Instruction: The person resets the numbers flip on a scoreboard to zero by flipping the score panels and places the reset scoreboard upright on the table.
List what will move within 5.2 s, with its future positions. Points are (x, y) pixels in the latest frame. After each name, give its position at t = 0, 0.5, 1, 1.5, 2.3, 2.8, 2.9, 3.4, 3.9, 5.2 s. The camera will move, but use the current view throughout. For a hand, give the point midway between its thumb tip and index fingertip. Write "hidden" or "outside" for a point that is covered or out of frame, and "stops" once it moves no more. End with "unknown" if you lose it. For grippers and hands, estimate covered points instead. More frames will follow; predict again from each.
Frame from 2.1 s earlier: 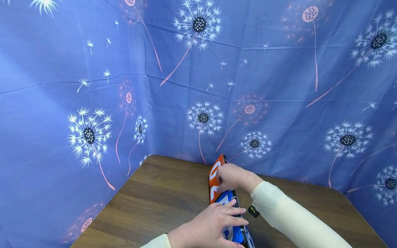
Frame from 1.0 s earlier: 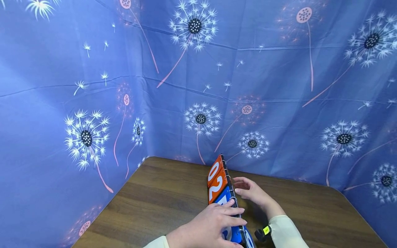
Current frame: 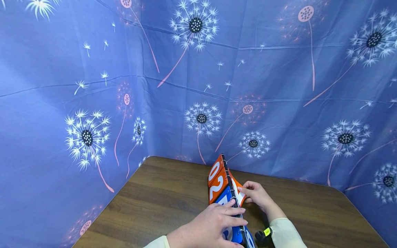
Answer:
orange number card (2/1): (238, 189) (238, 190) (237, 189) (242, 185) (246, 169) (236, 160) (231, 158) (205, 169) (212, 188) (218, 186)
right hand: (244, 191) (245, 186) (244, 187) (252, 183) (262, 163) (241, 155) (234, 154) (213, 176) (220, 190) (240, 175)

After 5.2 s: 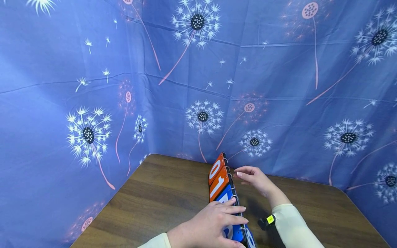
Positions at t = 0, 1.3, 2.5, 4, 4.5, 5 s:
orange number card (1/0): hidden (238, 188) (245, 166) (206, 177) (215, 187) (216, 186)
right hand: (241, 173) (245, 187) (259, 163) (219, 181) (221, 187) (220, 182)

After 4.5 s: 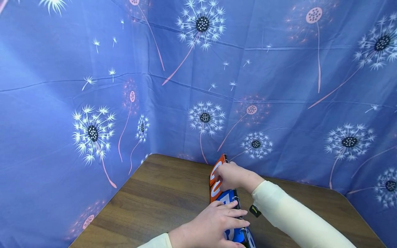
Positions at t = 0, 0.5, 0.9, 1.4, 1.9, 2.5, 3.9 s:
blue number card (5/4): hidden hidden hidden hidden hidden (243, 211) (258, 194)
left hand: (252, 238) (250, 237) (231, 191) (226, 156) (233, 165) (234, 168) (234, 169)
right hand: (222, 188) (222, 183) (242, 184) (250, 202) (245, 207) (248, 211) (267, 177)

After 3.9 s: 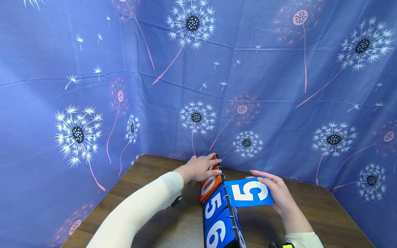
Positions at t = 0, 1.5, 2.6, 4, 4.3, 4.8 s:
blue number card (5/4): (249, 192) (204, 208) (215, 208) stops
blue number card (4/3): hidden hidden hidden (239, 208) (239, 204) (249, 196)
right hand: (258, 175) (217, 210) (235, 191) (243, 204) (243, 199) (258, 188)

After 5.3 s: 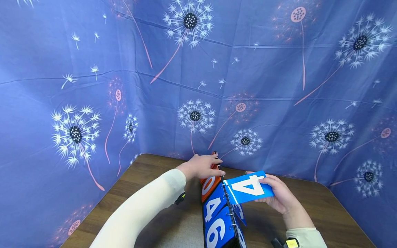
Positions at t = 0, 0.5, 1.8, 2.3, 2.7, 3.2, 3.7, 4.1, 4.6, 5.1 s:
blue number card (4/3): (247, 190) (247, 185) (237, 177) (204, 186) (203, 190) (207, 206) (215, 205) stops

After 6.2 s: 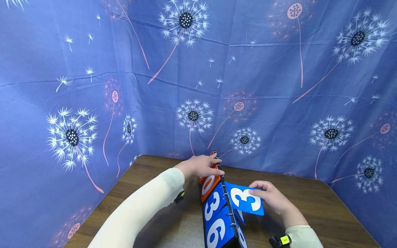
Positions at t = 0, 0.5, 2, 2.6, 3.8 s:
blue number card (3/2): (245, 198) hidden (243, 181) (211, 182) (212, 206)

